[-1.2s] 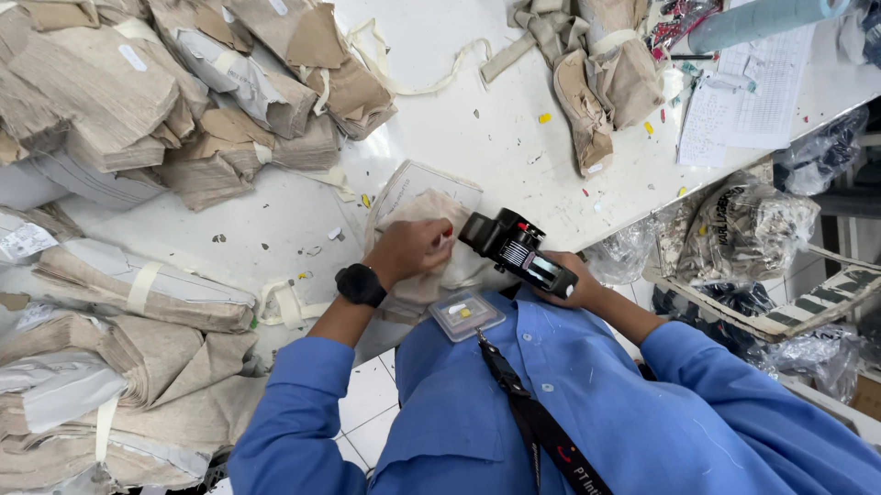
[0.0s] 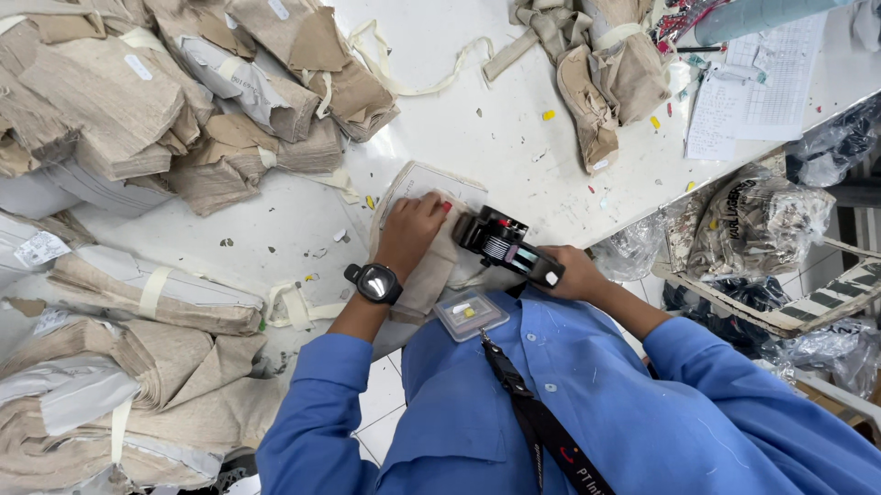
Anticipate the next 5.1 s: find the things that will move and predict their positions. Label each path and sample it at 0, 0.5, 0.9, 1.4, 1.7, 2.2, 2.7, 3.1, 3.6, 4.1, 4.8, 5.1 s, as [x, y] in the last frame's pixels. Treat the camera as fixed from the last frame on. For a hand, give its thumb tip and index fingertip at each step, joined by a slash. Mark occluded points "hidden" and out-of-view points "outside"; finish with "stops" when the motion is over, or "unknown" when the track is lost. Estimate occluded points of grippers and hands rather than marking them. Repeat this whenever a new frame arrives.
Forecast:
black handheld label gun: [504, 246] [520, 250] [519, 247] [539, 229] [508, 236] [592, 315] [636, 277] [670, 279] [685, 283] [708, 300] [683, 292] [676, 290]
left hand: [443, 219]/[441, 214] [444, 215]/[442, 218] [443, 215]/[438, 222] [442, 212]/[438, 225] [430, 219]/[432, 227] [574, 207]/[603, 207] [630, 324]/[598, 236] [659, 300]/[638, 240] [659, 302]/[635, 252] [678, 310]/[666, 270] [651, 299]/[638, 261] [650, 298]/[633, 262]
right hand: [532, 285]/[530, 261] [547, 295]/[552, 268] [548, 291]/[553, 268] [551, 272]/[576, 272] [531, 273]/[535, 261] [722, 342]/[616, 278] [704, 292]/[659, 267] [751, 273]/[717, 312] [766, 282]/[729, 296] [795, 326]/[752, 292] [763, 322]/[714, 283] [752, 307]/[696, 300]

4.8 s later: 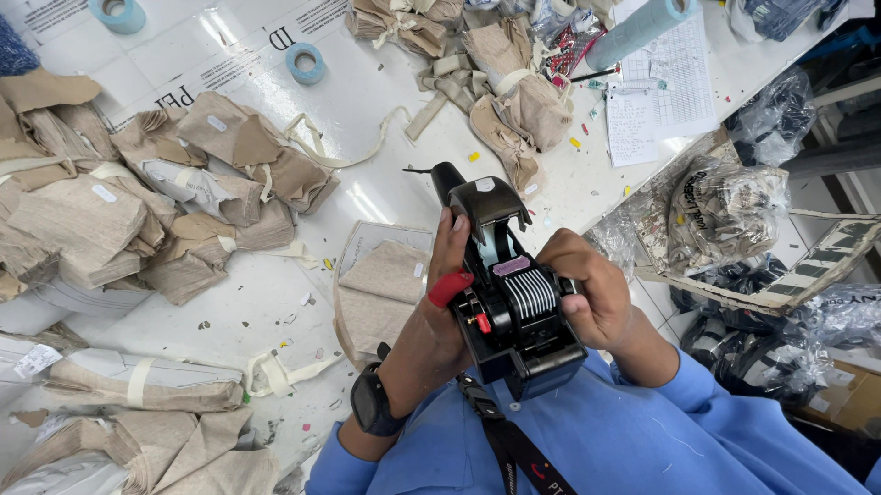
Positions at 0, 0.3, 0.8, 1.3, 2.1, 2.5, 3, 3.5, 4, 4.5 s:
black handheld label gun: [518, 292] [517, 291] [515, 289] [517, 298] [521, 299] [523, 302] [517, 297] [515, 297] [483, 232] [476, 205]
left hand: [507, 303]/[469, 274] [506, 302]/[466, 275] [496, 299]/[458, 263] [502, 302]/[467, 254] unknown
right hand: [573, 303]/[546, 279] [570, 292]/[549, 296] [564, 286]/[553, 300] [571, 304]/[549, 293] [574, 290]/[569, 315] [576, 284]/[580, 328] [574, 291]/[555, 301] [572, 289]/[552, 306] [511, 256]/[527, 238] [487, 239]/[520, 217]

